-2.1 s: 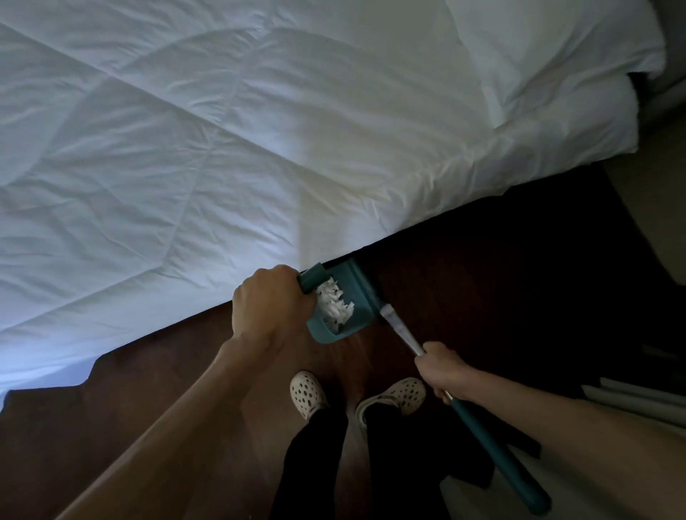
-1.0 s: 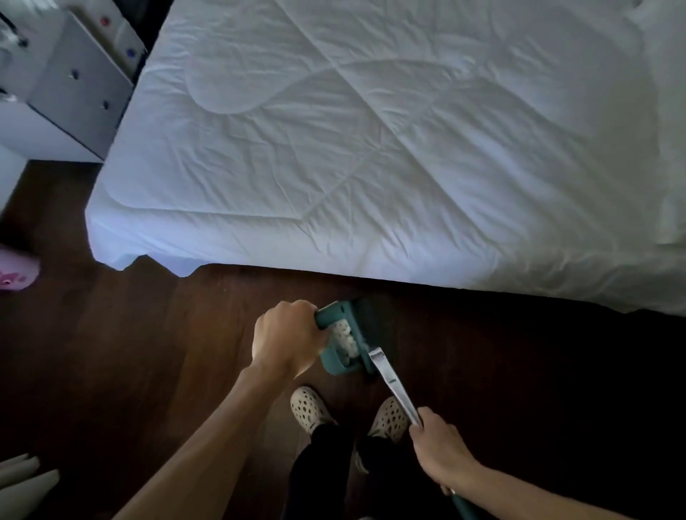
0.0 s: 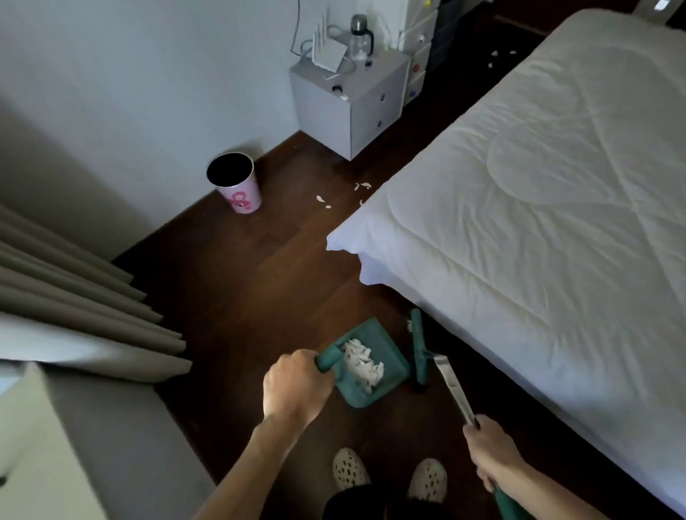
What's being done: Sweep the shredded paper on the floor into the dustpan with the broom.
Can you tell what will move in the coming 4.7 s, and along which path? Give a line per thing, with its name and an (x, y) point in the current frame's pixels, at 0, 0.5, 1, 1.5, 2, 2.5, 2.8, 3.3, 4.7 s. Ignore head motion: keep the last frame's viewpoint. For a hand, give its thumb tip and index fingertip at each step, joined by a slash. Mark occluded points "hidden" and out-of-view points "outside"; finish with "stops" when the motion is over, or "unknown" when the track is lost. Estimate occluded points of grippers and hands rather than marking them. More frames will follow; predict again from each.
teal long-handled dustpan: (364, 362) (304, 332) (319, 290) (272, 206) (274, 148) (303, 118) (316, 107) (311, 99) (265, 80)
teal broom with metal shaft: (459, 397) (428, 355) (373, 343) (331, 243) (318, 182) (358, 148) (372, 152) (346, 145) (314, 138)
pile of shredded white paper: (362, 363) (302, 333) (321, 290) (276, 205) (275, 148) (302, 120) (315, 110) hidden (266, 80)
left hand: (330, 366)/(325, 381) (278, 332)/(273, 344) (291, 289)/(288, 299) (243, 207)/(242, 216) (259, 143)/(257, 152) (289, 116)/(287, 124) (304, 104)/(301, 110) (304, 93)/(301, 100) (253, 72)/(249, 76)
right hand: (472, 426)/(471, 431) (432, 368)/(439, 367) (387, 355)/(389, 347) (335, 254)/(340, 256) (320, 184)/(322, 193) (357, 149)/(358, 158) (372, 155)/(374, 164) (351, 151)/(348, 153) (318, 136)/(317, 143)

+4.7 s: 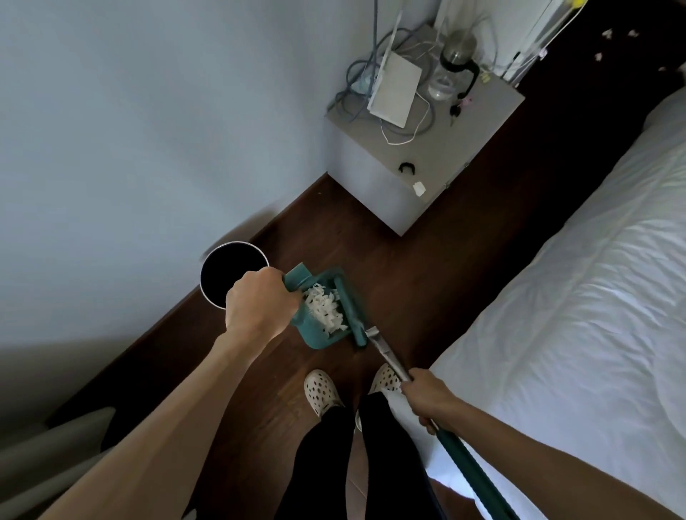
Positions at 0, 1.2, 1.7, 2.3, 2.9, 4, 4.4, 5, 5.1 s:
teal long-handled dustpan: (322, 309) (337, 292) (526, 207) (655, 104) outside outside outside outside outside
teal broom with metal shaft: (398, 368) (409, 352) (571, 282) (683, 177) outside outside outside outside outside
pile of shredded white paper: (325, 308) (336, 290) (528, 208) (654, 106) outside outside outside outside outside
left hand: (296, 287)/(290, 300) (314, 280)/(302, 292) (492, 202)/(489, 208) (608, 100)/(606, 108) (669, 8)/(665, 18) outside outside outside outside
right hand: (409, 381)/(403, 375) (420, 378)/(410, 381) (576, 302)/(571, 308) (685, 197)/(683, 200) outside outside outside outside outside

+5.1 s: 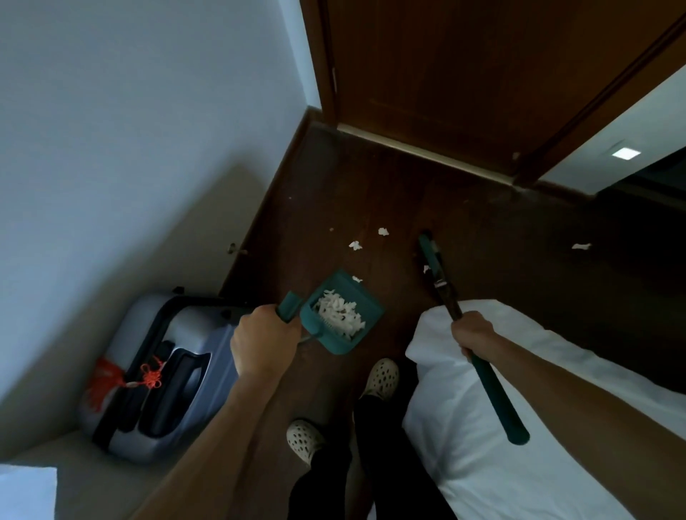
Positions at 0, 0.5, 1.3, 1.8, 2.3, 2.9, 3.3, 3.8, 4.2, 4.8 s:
teal long-handled dustpan: (338, 313) (342, 285) (276, 216) (289, 177) (455, 124) outside outside outside outside outside
teal broom with metal shaft: (453, 308) (403, 350) (379, 262) (370, 262) (504, 215) (671, 237) outside outside outside outside
pile of shredded white paper: (341, 313) (342, 287) (275, 217) (289, 177) (453, 122) (685, 82) outside outside outside outside
left hand: (295, 313)/(287, 328) (301, 286)/(293, 303) (249, 224)/(241, 234) (264, 186)/(255, 195) (410, 130)/(399, 137) (640, 90)/(646, 83) outside outside outside outside
right hand: (459, 325)/(462, 329) (417, 367)/(416, 369) (380, 271)/(384, 279) (379, 278)/(390, 274) (501, 239)/(501, 242) (668, 248)/(660, 256) outside outside outside outside

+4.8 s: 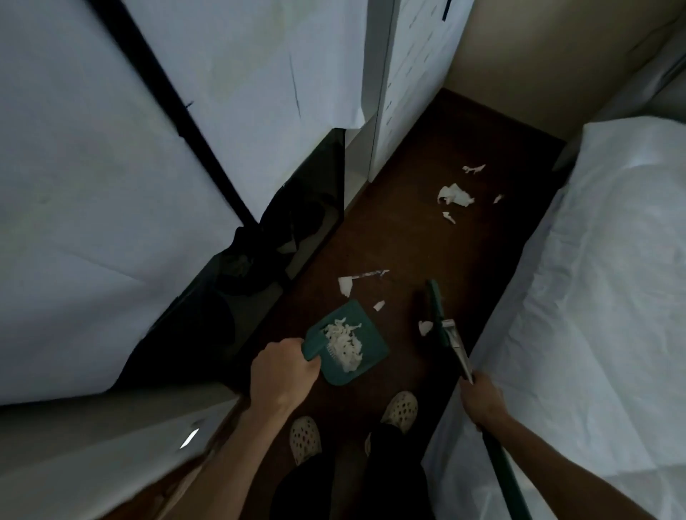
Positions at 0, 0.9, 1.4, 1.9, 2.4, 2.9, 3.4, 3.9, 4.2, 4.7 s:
teal long-handled dustpan: (345, 343) (401, 305) (336, 279) (319, 263) (395, 206) (503, 135) (522, 116) (517, 92) (530, 75) (570, 55)
teal broom with metal shaft: (463, 362) (453, 359) (423, 291) (385, 328) (456, 263) (539, 185) (537, 174) (553, 165) (574, 135) (571, 132)
pile of shredded white paper: (343, 344) (402, 305) (335, 280) (317, 267) (397, 207) (503, 134) (523, 116) (517, 93) (528, 77) (569, 57)
left hand: (315, 353)/(309, 371) (363, 309)/(365, 323) (306, 285)/(304, 296) (303, 249)/(297, 260) (360, 213)/(361, 218) (487, 132)/(487, 138) (506, 105)/(507, 108) (503, 82)/(502, 88) (519, 64)/(515, 71) (561, 54)/(561, 51)
right hand: (465, 382)/(465, 387) (473, 382)/(469, 386) (426, 304)/(430, 308) (405, 345)/(405, 348) (474, 286)/(468, 281) (547, 196)/(544, 201) (545, 182)/(545, 186) (573, 173)/(565, 178) (586, 142)/(582, 151) (578, 144)/(581, 139)

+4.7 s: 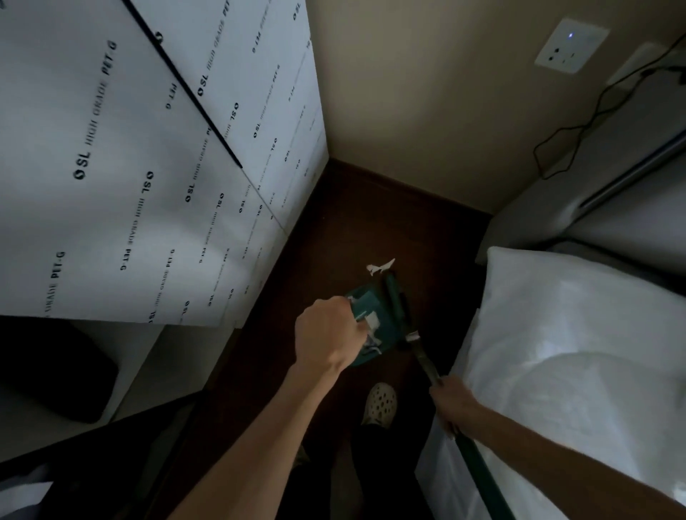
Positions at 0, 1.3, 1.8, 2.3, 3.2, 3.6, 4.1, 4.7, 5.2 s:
teal long-handled dustpan: (370, 324) (322, 335) outside outside hidden hidden hidden hidden hidden
teal broom with metal shaft: (428, 367) (410, 369) (355, 422) outside outside outside hidden hidden hidden
pile of shredded white paper: (368, 330) (320, 336) (219, 515) outside hidden hidden hidden hidden hidden
left hand: (361, 312)/(350, 329) (295, 345)/(297, 360) outside outside unknown
right hand: (438, 389)/(435, 398) (441, 398)/(433, 388) (391, 455)/(387, 442) outside outside outside unknown

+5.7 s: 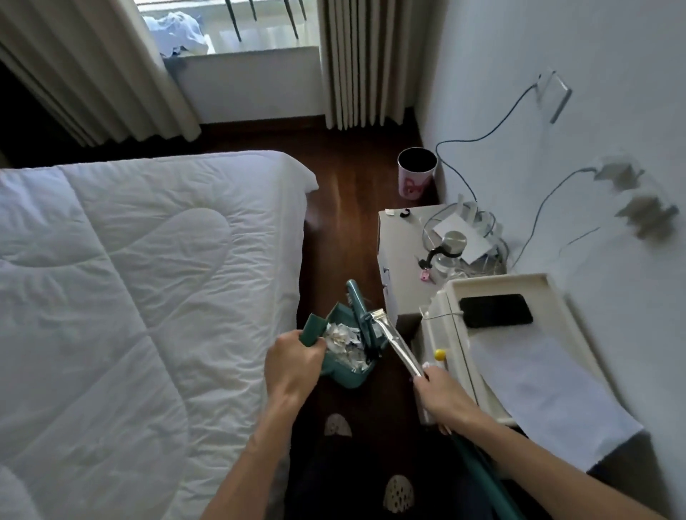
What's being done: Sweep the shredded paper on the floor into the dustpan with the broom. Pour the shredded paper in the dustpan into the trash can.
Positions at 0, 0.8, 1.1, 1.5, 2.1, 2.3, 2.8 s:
teal long-handled dustpan: (345, 345) (327, 134) (346, 88) (361, 66) (359, 12) (370, 6) (386, 21)
teal broom with metal shaft: (405, 354) (373, 174) (389, 134) (403, 111) (406, 106) (409, 110) (416, 112)
pile of shredded white paper: (345, 345) (329, 133) (349, 88) (365, 66) (360, 12) (371, 5) (390, 20)
left hand: (321, 337)/(315, 360) (306, 137)/(301, 134) (327, 92)/(325, 89) (342, 63)/(337, 63) (346, 13)/(341, 18) (362, 12)/(352, 20) (387, 27)/(375, 38)
right hand: (418, 376)/(417, 391) (382, 184)/(380, 189) (397, 143)/(393, 149) (407, 122)/(402, 122) (407, 115)/(400, 117) (408, 120)/(401, 123) (419, 118)/(413, 112)

